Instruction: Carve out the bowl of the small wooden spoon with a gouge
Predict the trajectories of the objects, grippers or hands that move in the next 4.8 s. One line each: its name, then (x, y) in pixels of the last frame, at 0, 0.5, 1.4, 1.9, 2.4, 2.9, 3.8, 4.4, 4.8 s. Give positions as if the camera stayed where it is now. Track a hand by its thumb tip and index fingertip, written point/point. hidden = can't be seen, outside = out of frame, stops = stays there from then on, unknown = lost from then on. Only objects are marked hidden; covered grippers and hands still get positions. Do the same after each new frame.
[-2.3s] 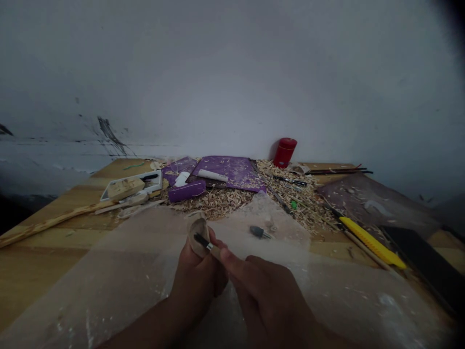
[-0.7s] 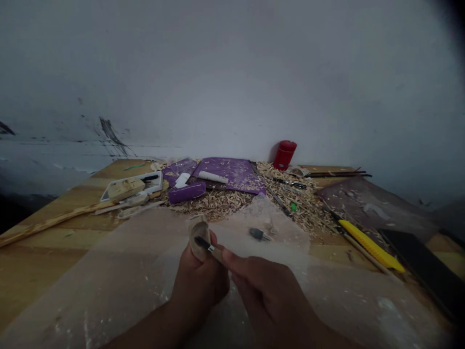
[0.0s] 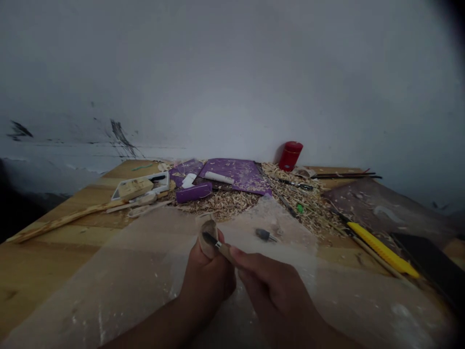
wooden-handled gouge: (224, 249) (226, 248) (227, 250) (224, 248) (234, 242) (228, 247) (225, 246) (225, 245) (235, 236)
right hand: (247, 274)/(228, 254) (242, 266)/(227, 254) (252, 280)/(235, 253) (245, 276)/(228, 254) (253, 258)/(233, 244) (253, 274)/(235, 249) (243, 274)/(229, 252) (243, 265)/(226, 248) (251, 249)/(234, 237)

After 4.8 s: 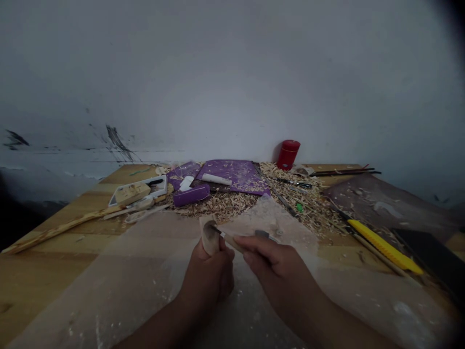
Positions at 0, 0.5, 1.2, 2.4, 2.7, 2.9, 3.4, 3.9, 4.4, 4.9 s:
small wooden spoon: (209, 236) (207, 238) (204, 236) (205, 245) (201, 236) (213, 222) (205, 207) (214, 196) (221, 229) (232, 242)
wooden-handled gouge: (230, 239) (226, 251) (221, 247) (218, 253) (229, 244) (249, 225) (261, 213) (273, 199) (245, 250) (247, 247)
left hand: (235, 248)/(222, 249) (231, 247)/(217, 246) (233, 247)/(218, 247) (236, 249)/(216, 256) (231, 247)/(219, 252) (221, 234)/(212, 220) (205, 219)/(200, 210) (222, 213)/(220, 220) (229, 243)/(233, 241) (241, 256)/(242, 246)
right hand: (248, 252)/(229, 240) (250, 279)/(233, 252) (238, 276)/(226, 251) (239, 281)/(222, 255) (247, 260)/(227, 246) (260, 237)/(249, 222) (261, 219)/(259, 212) (268, 215)/(267, 207) (253, 251)/(239, 228) (253, 259)/(234, 243)

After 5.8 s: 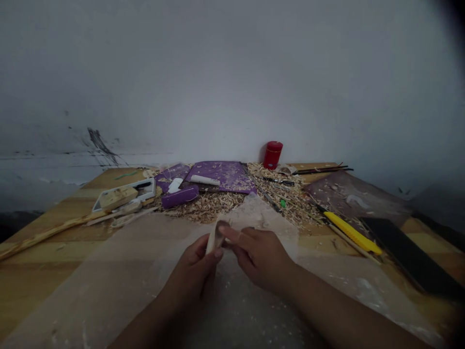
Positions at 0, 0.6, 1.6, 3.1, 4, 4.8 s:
small wooden spoon: (216, 238) (222, 245) (188, 240) (198, 240) (206, 236) (199, 236)
wooden-handled gouge: (233, 243) (246, 240) (232, 248) stops
dark gray conical grinding bit: hidden hidden (247, 232) (210, 268) (212, 266) (249, 229)
left hand: (224, 248)/(227, 240) (222, 258)/(227, 253) (195, 229)/(203, 242) (204, 233)/(207, 252) (215, 241)/(212, 256) (200, 227)/(205, 231)
right hand: (236, 250)/(220, 230) (239, 242)/(228, 219) (252, 238)/(248, 235) (214, 276)/(212, 270) (215, 274)/(213, 265) (250, 230)/(245, 218)

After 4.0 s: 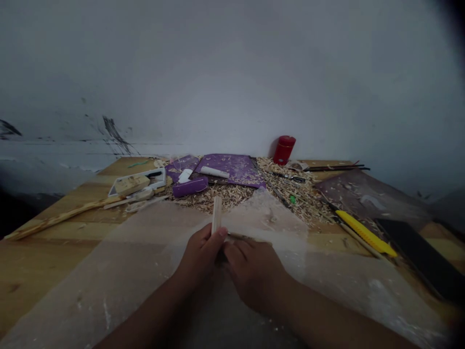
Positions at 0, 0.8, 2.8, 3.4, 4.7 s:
small wooden spoon: (217, 225) (210, 224) (221, 222) (216, 223) (219, 246)
dark gray conical grinding bit: (222, 254) (258, 222) (259, 226) stops
left hand: (225, 230)/(222, 244) (211, 216)/(215, 220) (225, 229)/(237, 236) (221, 227)/(239, 238) (223, 235)/(224, 249)
right hand: (225, 261)/(222, 253) (259, 223)/(254, 211) (228, 254)/(224, 257) (226, 261)/(221, 262) (225, 269)/(224, 278)

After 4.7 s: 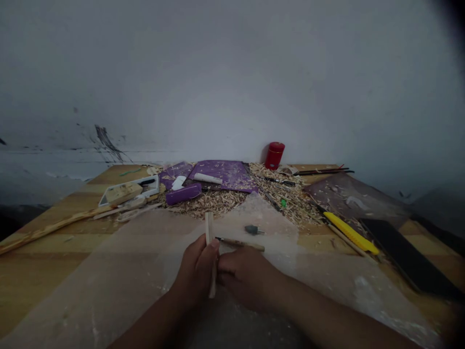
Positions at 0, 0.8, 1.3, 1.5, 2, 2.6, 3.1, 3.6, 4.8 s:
small wooden spoon: (211, 252) (209, 251) (208, 249) (208, 245) (206, 238) (209, 241) stops
small pale grinding bit: hidden hidden hidden hidden (229, 240) (217, 249) (212, 259) hidden (226, 235)
left hand: (216, 241)/(217, 255) (214, 237)/(217, 256) (211, 234)/(217, 255) (209, 233)/(216, 249) (203, 227)/(215, 227) (206, 228)/(217, 233) (206, 227)/(218, 241) (214, 230)/(217, 247) (222, 235)/(223, 240)
right hand: (218, 275)/(217, 284) (223, 278)/(221, 281) (218, 271)/(220, 280) (228, 253)/(228, 261) (237, 239)/(235, 247) (227, 251)/(220, 254) (219, 257)/(211, 260) (217, 263)/(215, 269) (226, 246)/(224, 229)

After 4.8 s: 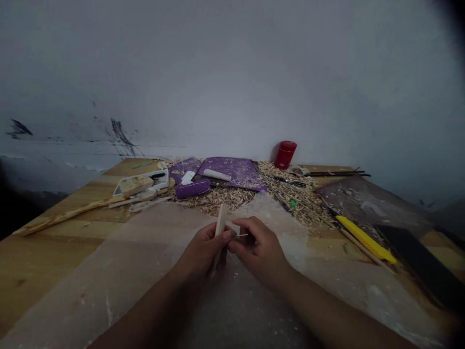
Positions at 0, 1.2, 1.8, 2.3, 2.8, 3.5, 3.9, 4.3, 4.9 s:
small wooden spoon: (219, 236) (217, 232) (211, 237) (208, 235) (222, 221) stops
small pale grinding bit: (235, 231) (237, 236) (216, 253) (210, 257) hidden hidden hidden hidden hidden
left hand: (232, 231)/(233, 236) (232, 232)/(231, 231) (213, 219)/(226, 227) (219, 225)/(223, 222) (225, 226)/(237, 227) (227, 228)/(234, 233) unknown
right hand: (236, 242)/(234, 225) (240, 240)/(230, 228) (227, 256)/(219, 259) (221, 259)/(217, 269) (231, 249)/(227, 257) (229, 250)/(227, 260) (229, 253)/(227, 262) (229, 255)/(227, 266) (227, 251)/(222, 260)

